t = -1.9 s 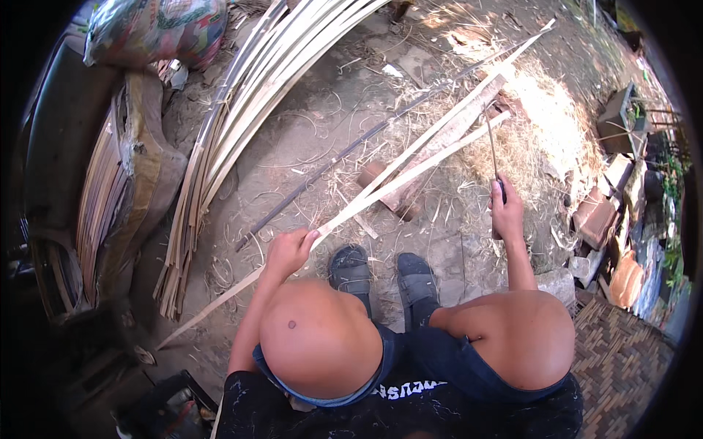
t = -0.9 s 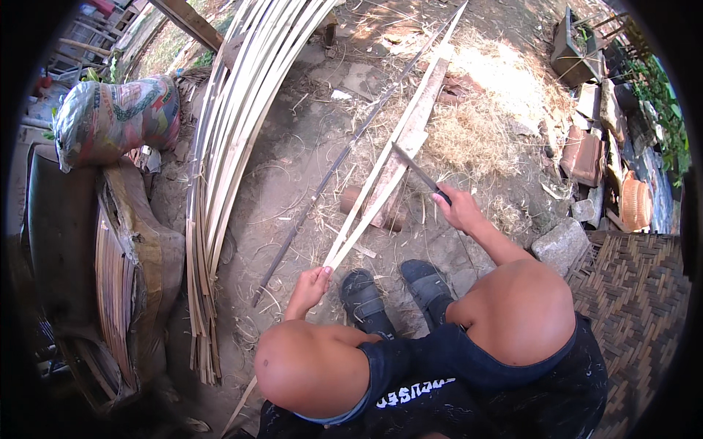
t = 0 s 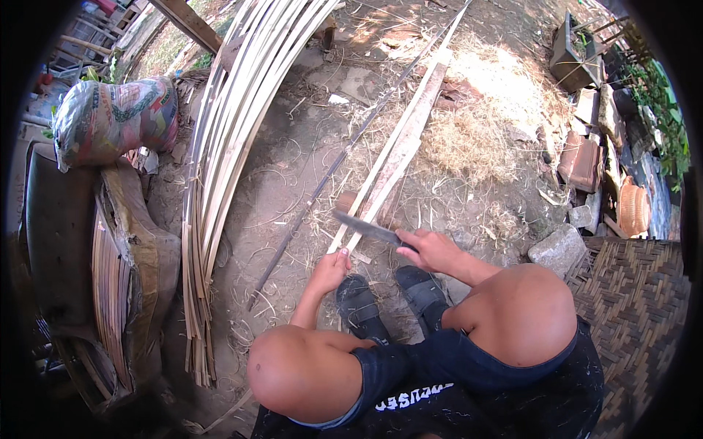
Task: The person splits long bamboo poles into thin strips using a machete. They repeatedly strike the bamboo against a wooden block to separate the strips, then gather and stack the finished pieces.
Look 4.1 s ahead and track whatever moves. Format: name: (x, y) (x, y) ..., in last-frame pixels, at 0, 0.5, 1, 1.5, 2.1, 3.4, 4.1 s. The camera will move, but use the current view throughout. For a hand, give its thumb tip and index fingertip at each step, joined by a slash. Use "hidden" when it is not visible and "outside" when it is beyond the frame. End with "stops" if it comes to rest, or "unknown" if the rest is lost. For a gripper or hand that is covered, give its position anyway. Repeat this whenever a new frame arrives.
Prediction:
machete with dark handle: (376, 233) (419, 172) (381, 222) (404, 198) (386, 215) (374, 234) (405, 181)
pair of pale bamboo strips, long and short: (367, 201) (364, 204) (359, 210) (357, 211) (358, 207) (286, 203) (286, 203)
single long bamboo strip: (338, 160) (338, 160) (338, 160) (338, 160) (338, 160) (400, 57) (434, 122)
left hand: (343, 255)/(343, 270) (327, 263)/(329, 283) (341, 263)/(340, 273) (333, 256)/(327, 265) (326, 268)/(331, 288) (339, 121)/(341, 132) (426, 140)/(425, 140)
right hand: (427, 212)/(430, 201) (428, 203)/(428, 192) (416, 224)/(417, 210) (432, 214)/(434, 203) (420, 221)/(420, 204) (404, 258)/(402, 238) (417, 241)/(415, 243)

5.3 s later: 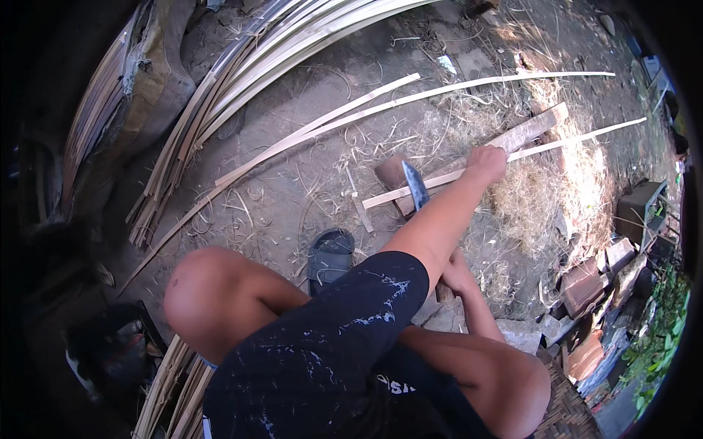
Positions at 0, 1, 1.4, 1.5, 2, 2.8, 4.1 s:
machete with dark handle: (421, 198) (422, 239) (470, 225) (466, 220) (478, 211) (410, 213) (513, 195)
single long bamboo strip: (514, 156) (509, 164) (508, 169) (496, 167) (510, 168) (510, 164) (490, 155)
left hand: (501, 166)/(503, 166) (487, 165)/(482, 165) (368, 207)/(361, 214) (372, 211)/(365, 221) (377, 210)/(372, 216) (344, 208)/(339, 221) (345, 208)/(335, 221)
right hand: (429, 252)/(423, 258) (425, 256)/(418, 258) (463, 238)/(459, 243) (463, 240)/(460, 246) (460, 245)/(474, 231) (457, 234)/(465, 223) (493, 223)/(498, 221)

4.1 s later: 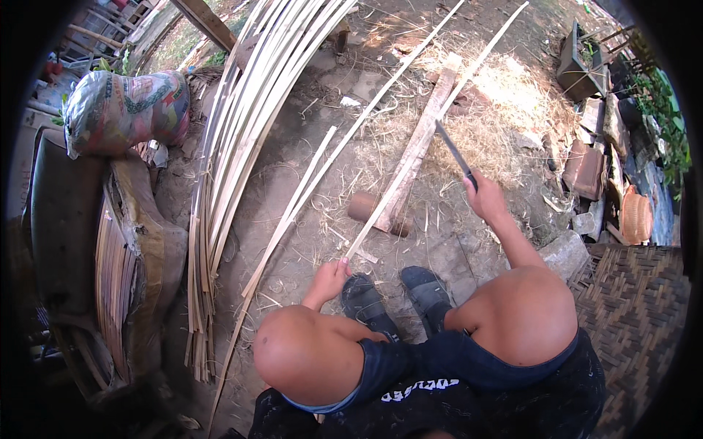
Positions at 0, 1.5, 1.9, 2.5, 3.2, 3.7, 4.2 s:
machete with dark handle: (458, 156) (441, 175) (411, 204) (507, 153) (400, 223) (399, 215) (386, 239)
single long bamboo strip: (424, 143) (410, 172) (420, 164) (408, 173) (415, 170) (398, 194) (393, 204)
left hand: (346, 258)/(347, 273) (322, 289)/(321, 296) (340, 273)/(336, 274) (333, 284)/(329, 288) (337, 279)/(339, 297) (325, 292)/(329, 307) (356, 260)/(348, 265)
right hand: (459, 188)/(464, 184) (450, 202)/(454, 191) (437, 220)/(440, 207) (494, 173)/(502, 165) (432, 231)/(434, 216) (431, 219)/(430, 205) (420, 249)/(420, 230)

